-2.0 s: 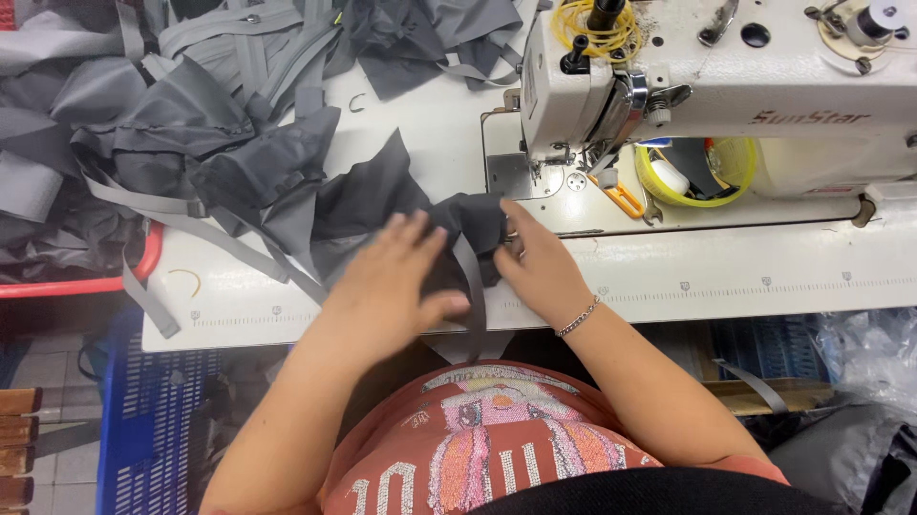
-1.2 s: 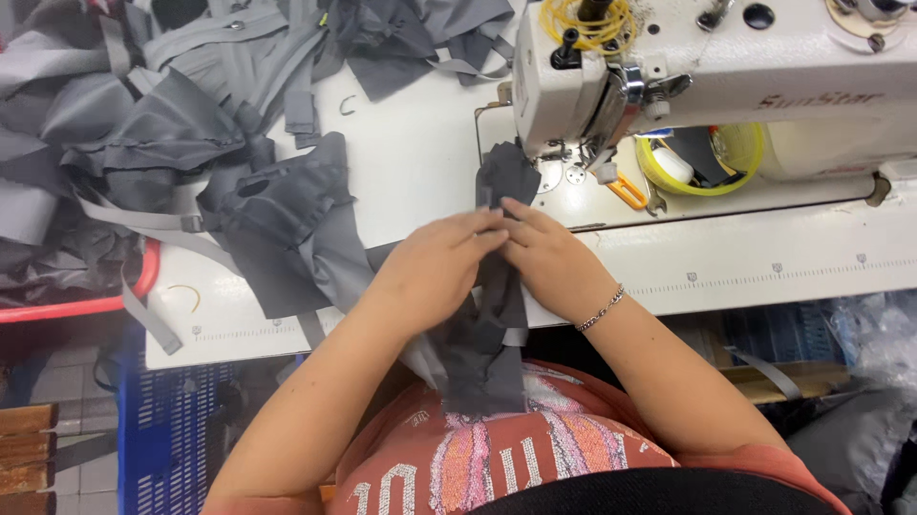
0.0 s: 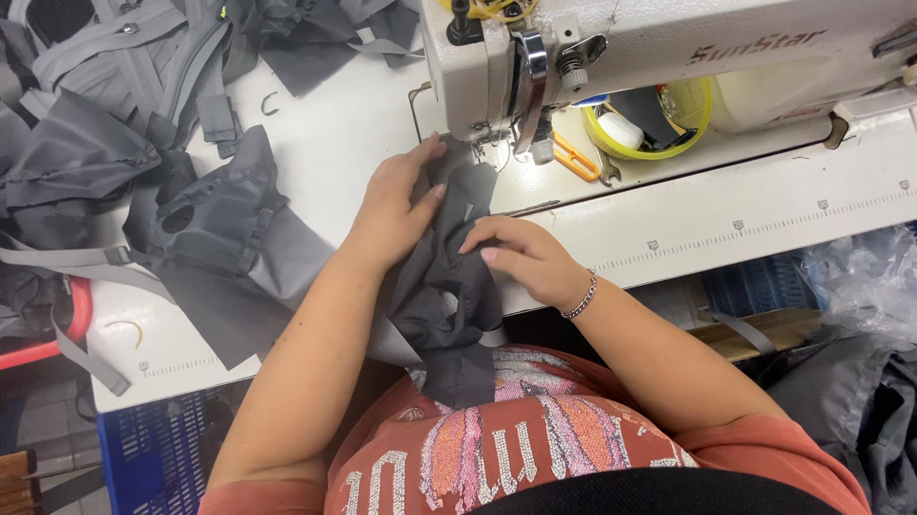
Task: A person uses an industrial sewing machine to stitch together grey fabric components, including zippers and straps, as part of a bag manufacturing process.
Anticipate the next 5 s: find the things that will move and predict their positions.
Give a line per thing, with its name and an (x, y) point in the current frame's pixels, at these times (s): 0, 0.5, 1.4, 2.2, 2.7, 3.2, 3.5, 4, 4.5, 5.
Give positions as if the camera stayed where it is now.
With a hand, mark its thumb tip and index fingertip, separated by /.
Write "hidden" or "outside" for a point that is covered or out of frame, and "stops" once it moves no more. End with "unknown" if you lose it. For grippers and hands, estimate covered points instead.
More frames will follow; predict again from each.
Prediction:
dark grey fabric panel with buckle and strap: (441, 279) (436, 280) (452, 279) (459, 276) (465, 274) (465, 274) (467, 273) (456, 278) (399, 290) (405, 273)
left hand: (441, 192)/(436, 142) (437, 183)/(432, 142) (462, 213)/(468, 178) (448, 206)/(459, 178) (466, 211)/(461, 170) (473, 208)/(473, 181) (471, 218)/(483, 188) (472, 219)/(486, 183) (437, 189)/(443, 164) (183, 131)/(185, 126)
right hand: (488, 257)/(465, 254) (475, 253)/(475, 215) (485, 226)/(477, 186) (485, 217)/(476, 199) (490, 215)/(492, 195) (479, 243)/(480, 206) (484, 226)/(486, 198) (484, 219)/(488, 196) (475, 239)/(481, 205) (471, 238)/(479, 208)

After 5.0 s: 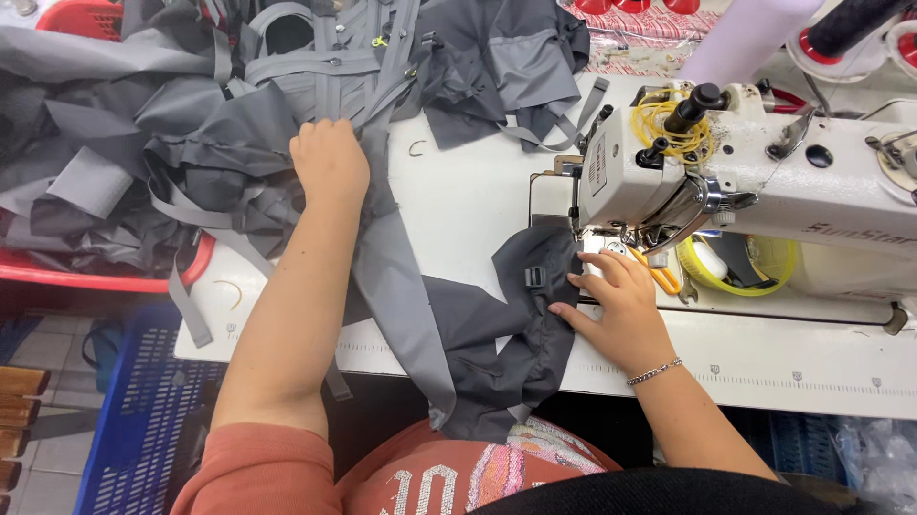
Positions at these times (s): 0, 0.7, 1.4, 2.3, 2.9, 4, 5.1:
dark grey fabric panel with buckle and strap: (519, 322) (541, 334) (561, 342) (625, 445) (625, 445) (638, 386) (646, 388)
grey zipper with neon yellow pull: (330, 86) (500, 289) (515, 307) (608, 379) (574, 379) (591, 375) (603, 375)
left hand: (346, 148)/(347, 145) (501, 303)/(494, 298) (509, 280)/(503, 241) (561, 394)/(580, 379) (565, 361)/(572, 336) (571, 389)/(597, 397) (594, 381)/(582, 346)
right hand: (555, 310)/(571, 286) (556, 310)/(571, 284) (569, 301)/(576, 284) (608, 342)/(580, 338) (555, 405)/(544, 430) (591, 393)/(572, 393) (625, 383)/(612, 385)

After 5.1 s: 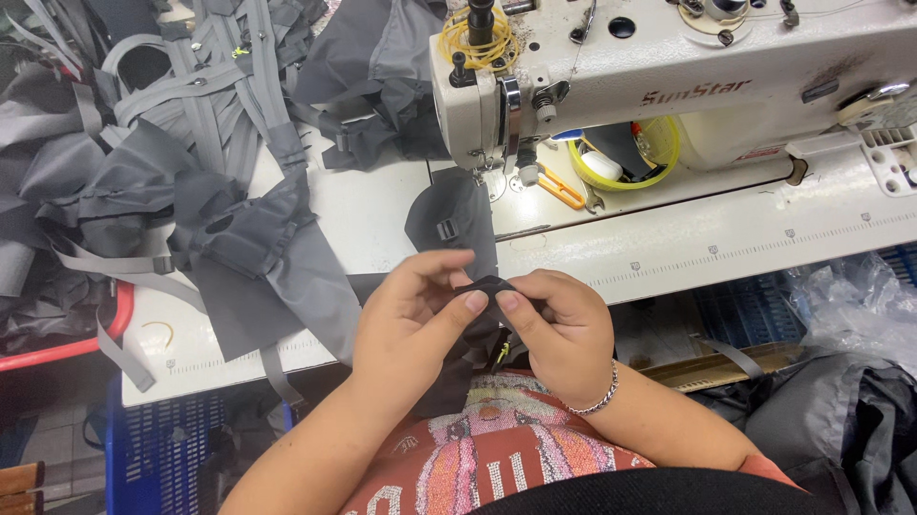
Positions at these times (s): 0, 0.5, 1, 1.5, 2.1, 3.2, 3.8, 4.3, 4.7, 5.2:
dark grey fabric panel with buckle and strap: (456, 279) (463, 262) (468, 253) (450, 285) (452, 281) (456, 278) (455, 283) stops
grey zipper with neon yellow pull: (487, 293) (489, 286) (492, 280) (486, 270) (480, 273) stops
left hand: (476, 301)/(462, 273) (478, 285)/(473, 284) (477, 285)/(473, 285) (480, 208)/(477, 202) (475, 212)/(470, 215) (486, 216)/(480, 203) (486, 213)/(480, 200) stops
right hand: (511, 295)/(500, 300) (510, 284)/(496, 290) (510, 282)/(496, 281) (476, 311)/(500, 303) (506, 281)/(488, 283) (492, 292)/(492, 287) (497, 289)/(490, 288) stops

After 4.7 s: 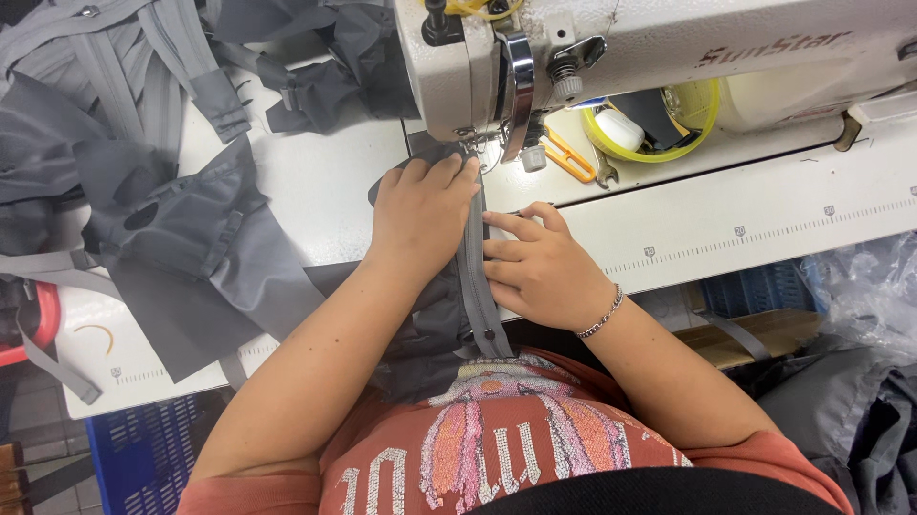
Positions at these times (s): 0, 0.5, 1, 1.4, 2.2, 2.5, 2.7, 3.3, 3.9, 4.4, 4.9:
left hand: (472, 188)/(471, 179) (471, 186)/(471, 175) (472, 185)/(471, 173) (473, 198)/(473, 183) (467, 200)/(466, 189) (467, 200)/(466, 190) (472, 199)/(469, 193) (432, 191)/(451, 188) (457, 201)/(470, 185) (470, 196)/(473, 178) (470, 196)/(471, 178)
right hand: (488, 278)/(477, 276) (488, 275)/(477, 272) (488, 276)/(477, 273) (488, 283)/(478, 282) (638, 109)/(647, 109) (657, 99)/(657, 110) (636, 156)/(633, 165) (483, 232)/(477, 215) (481, 233)/(476, 223) (484, 228)/(482, 225) (484, 229)/(483, 227)

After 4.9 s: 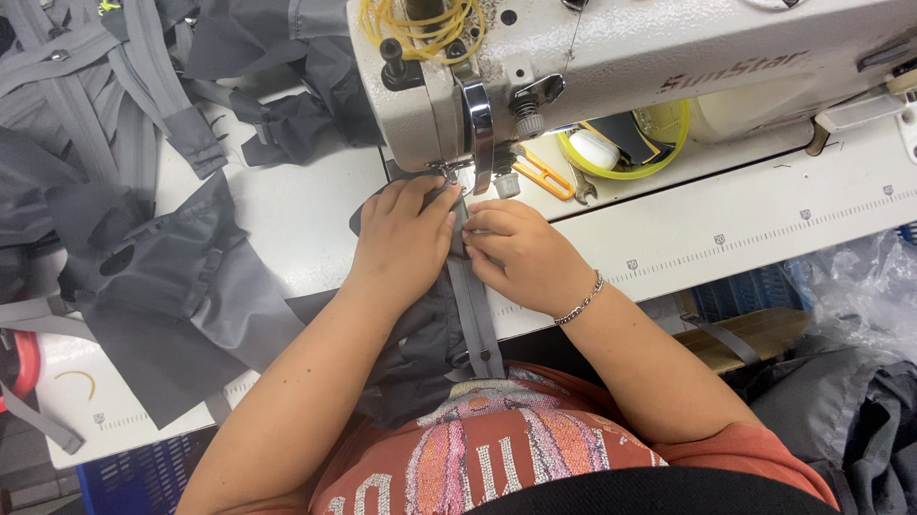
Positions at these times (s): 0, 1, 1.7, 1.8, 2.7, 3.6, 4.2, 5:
left hand: (452, 220)/(452, 201) (456, 225)/(458, 200) (423, 221)/(449, 205) (422, 218)/(445, 205) (399, 223)/(435, 191) (435, 244)/(453, 232) (446, 242)/(456, 231) (431, 214)/(445, 205)
right hand: (468, 253)/(467, 250) (469, 255)/(468, 253) (498, 303)/(477, 274) (503, 333)/(462, 287) (464, 284)/(450, 275) (465, 281)/(456, 278) (478, 271)/(461, 272) (477, 242)/(457, 242)

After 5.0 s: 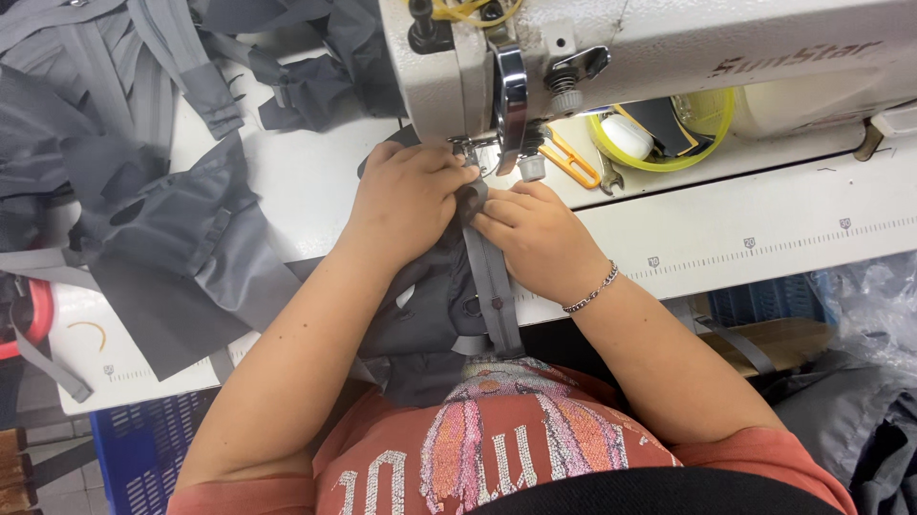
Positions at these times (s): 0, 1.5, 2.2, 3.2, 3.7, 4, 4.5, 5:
dark grey fabric panel with buckle and strap: (434, 279) (434, 315) (434, 291) (439, 302) (439, 301) (440, 301) (439, 307) (436, 313)
grey zipper with neon yellow pull: (487, 265) (417, 267) (492, 304) (486, 296) stops
left hand: (449, 193)/(464, 185) (445, 262)/(454, 235) (461, 318)/(486, 283) (459, 231)/(472, 219) (463, 234)/(478, 219) (465, 234)/(482, 218) (466, 242)/(480, 225) (469, 264)/(482, 243)
right hand: (494, 226)/(474, 224) (491, 342)/(462, 312) (491, 330)/(489, 328) (506, 308)/(482, 300) stops

